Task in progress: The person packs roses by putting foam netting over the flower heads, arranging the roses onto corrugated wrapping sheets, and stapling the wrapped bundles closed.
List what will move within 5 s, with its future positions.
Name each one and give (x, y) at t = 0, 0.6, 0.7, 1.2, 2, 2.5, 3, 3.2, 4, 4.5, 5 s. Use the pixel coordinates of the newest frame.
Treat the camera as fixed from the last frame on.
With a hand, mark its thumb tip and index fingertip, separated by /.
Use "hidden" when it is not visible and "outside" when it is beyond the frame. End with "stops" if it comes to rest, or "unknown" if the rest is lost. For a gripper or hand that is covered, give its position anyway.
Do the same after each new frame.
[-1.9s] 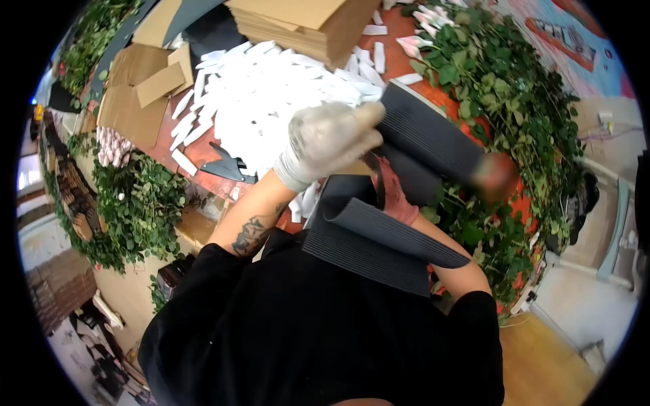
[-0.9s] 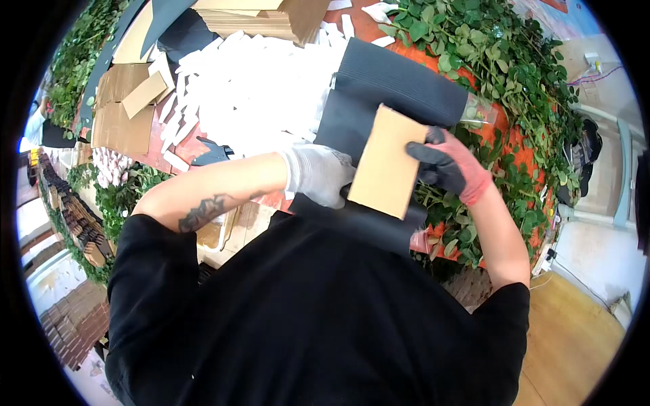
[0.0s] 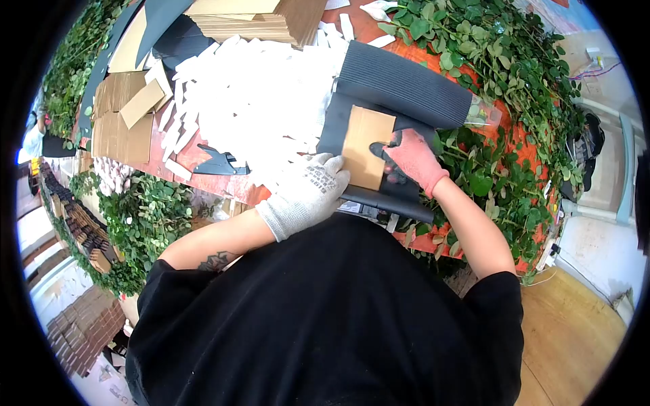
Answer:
small brown cardboard piece: (367, 147) (359, 143) (355, 140) stops
bunch of pink roses: (447, 30) (447, 30) (447, 30) (438, 11) (530, 28) hidden (578, 35) (601, 57) (595, 49) (487, 25) (583, 37)
left hand: (336, 202)/(343, 173) (339, 199)/(338, 181) (336, 205)/(338, 181) (337, 182)/(358, 152) (474, 19)/(471, 28) (479, 8)/outside (438, 87)/(427, 74) (446, 80)/(444, 63) (431, 50)/(424, 41) outside (426, 53)/(434, 40)
right hand: (382, 150)/(392, 142) (383, 146)/(395, 137) (414, 74)/(419, 59) (429, 26)/(433, 5) (534, 32)/(541, 19) unknown

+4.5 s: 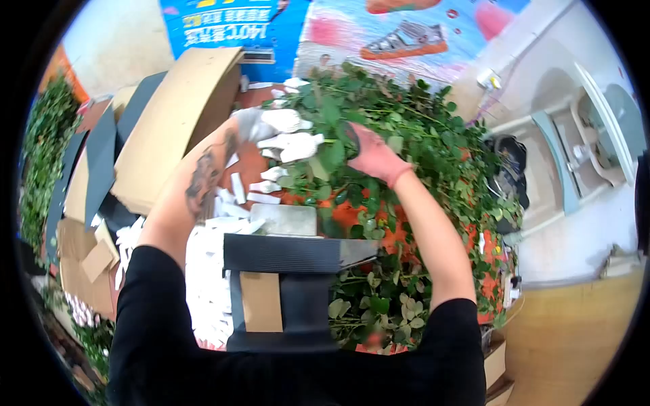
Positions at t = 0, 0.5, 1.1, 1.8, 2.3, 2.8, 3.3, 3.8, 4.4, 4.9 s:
bunch of pink roses: (350, 147) (452, 96) (627, 164) (345, 308) (318, 287) (300, 304) (300, 304) (308, 304) (307, 296) (306, 308)
left hand: (290, 126)/(299, 126) (307, 194)/(314, 176) (288, 164)/(287, 154) (269, 363)/(263, 332) (265, 360)/(261, 335) (238, 352)/(243, 335) (243, 354)/(242, 335) (254, 359)/(250, 344) (261, 355)/(250, 335) (240, 328)/(246, 319)
right hand: (350, 158)/(346, 126) (453, 105)/(460, 77) unknown

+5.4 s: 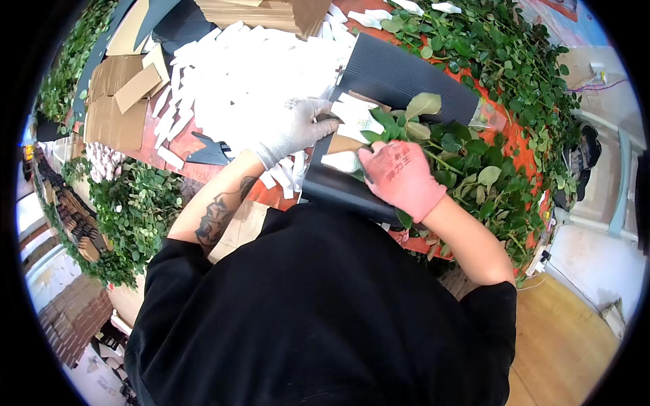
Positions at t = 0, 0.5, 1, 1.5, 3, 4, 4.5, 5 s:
white foam net sleeve: (340, 161) (340, 160) (336, 164) (354, 170) (342, 166) (345, 160) (330, 158) hidden
left hand: (336, 124)/(333, 121) (338, 129)/(331, 126) (325, 129)/(327, 120) (339, 174)/(353, 164) (341, 154)/(353, 137) (331, 164)/(340, 150) (303, 153)/(310, 144) (327, 145)/(320, 142)
right hand: (371, 176)/(369, 153) (367, 179)/(366, 152) (361, 181)/(364, 162) (448, 154)/(447, 133) (377, 180)/(373, 157) (372, 177)/(375, 155) (366, 171)/(366, 154) (364, 173)/(365, 154)

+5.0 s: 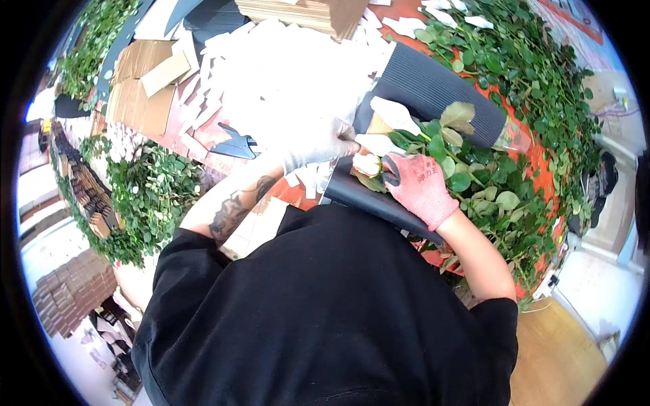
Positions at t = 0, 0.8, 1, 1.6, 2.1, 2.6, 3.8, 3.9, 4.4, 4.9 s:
bunch of pink roses: (445, 171) (446, 172) (450, 174) (450, 172) (446, 177) (452, 177) (457, 187) (454, 187) (443, 178) (447, 181)
white foam net sleeve: (378, 144) (378, 144) (378, 144) (375, 152) (371, 158) hidden hidden hidden hidden hidden
white foam net sleeve: (394, 115) (394, 115) (394, 115) (394, 115) (394, 115) (394, 115) (396, 128) (387, 146) (384, 142) (381, 138)
left hand: (356, 150)/(348, 146) (361, 147)/(353, 143) (363, 178)/(361, 166) (363, 206)/(364, 185) (358, 158)/(357, 145) (360, 205)/(378, 179) (371, 200)/(373, 172) (373, 200)/(374, 175) (374, 157)/(376, 144) (356, 129)/(353, 123)
right hand: (389, 181)/(392, 163) (386, 185)/(393, 175) (385, 183)/(391, 172) (398, 176)/(400, 156) (403, 173)/(397, 158) (404, 170)/(400, 159) (421, 162)/(428, 131) (418, 169)/(418, 143) (409, 166)/(407, 143) (415, 160)/(410, 139)

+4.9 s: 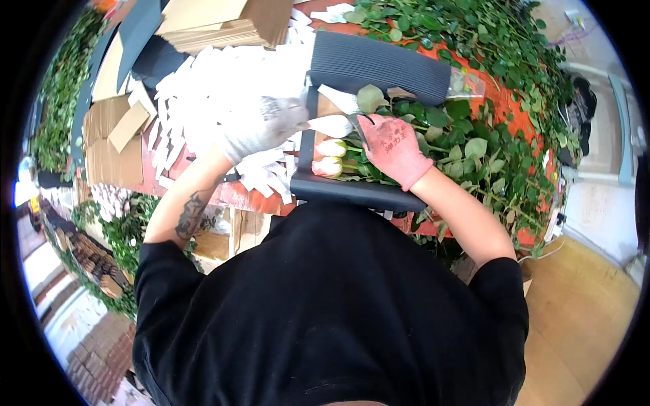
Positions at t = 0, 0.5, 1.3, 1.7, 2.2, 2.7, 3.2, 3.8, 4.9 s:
white foam net sleeve: (339, 99) (339, 99) (326, 111) hidden hidden hidden hidden hidden hidden
left hand: (302, 125)/(298, 120) (334, 165)/(337, 136) (311, 113)/(312, 101) (316, 145)/(323, 128) (323, 130)/(330, 111) (281, 108)/(282, 103) (307, 116)/(314, 109) (340, 139)/(345, 112) (338, 142)/(340, 112)
right hand: (371, 137)/(360, 118) (368, 134)/(362, 109) (365, 123)/(357, 103) (364, 124)/(359, 105) (362, 125)/(355, 104) (362, 124)/(356, 104) (366, 124)/(360, 105) (402, 40)/(394, 19) outside

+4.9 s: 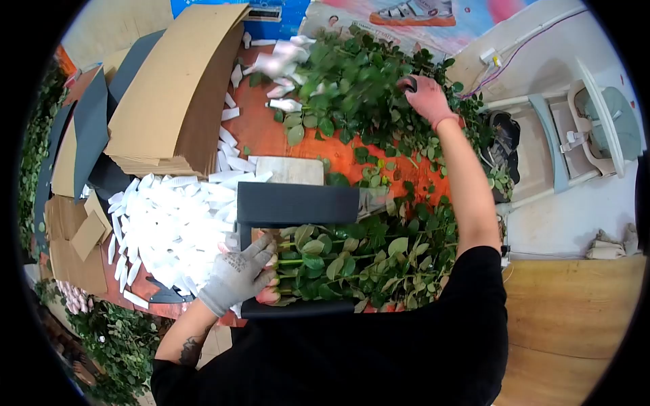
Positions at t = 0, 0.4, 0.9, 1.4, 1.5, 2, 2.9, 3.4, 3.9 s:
single long-stemmed rose: hidden hidden (375, 71) (360, 97) (360, 97) (360, 97) (390, 87) (389, 166) (397, 200)
right hand: (408, 87)/(403, 81) (349, 87)/(343, 75) (380, 104)/(375, 89) (387, 136)/(386, 127) (387, 123)/(387, 114) (394, 131)/(396, 120) (434, 109)/(439, 97) (451, 173)/(459, 153) (449, 203)/(452, 186)

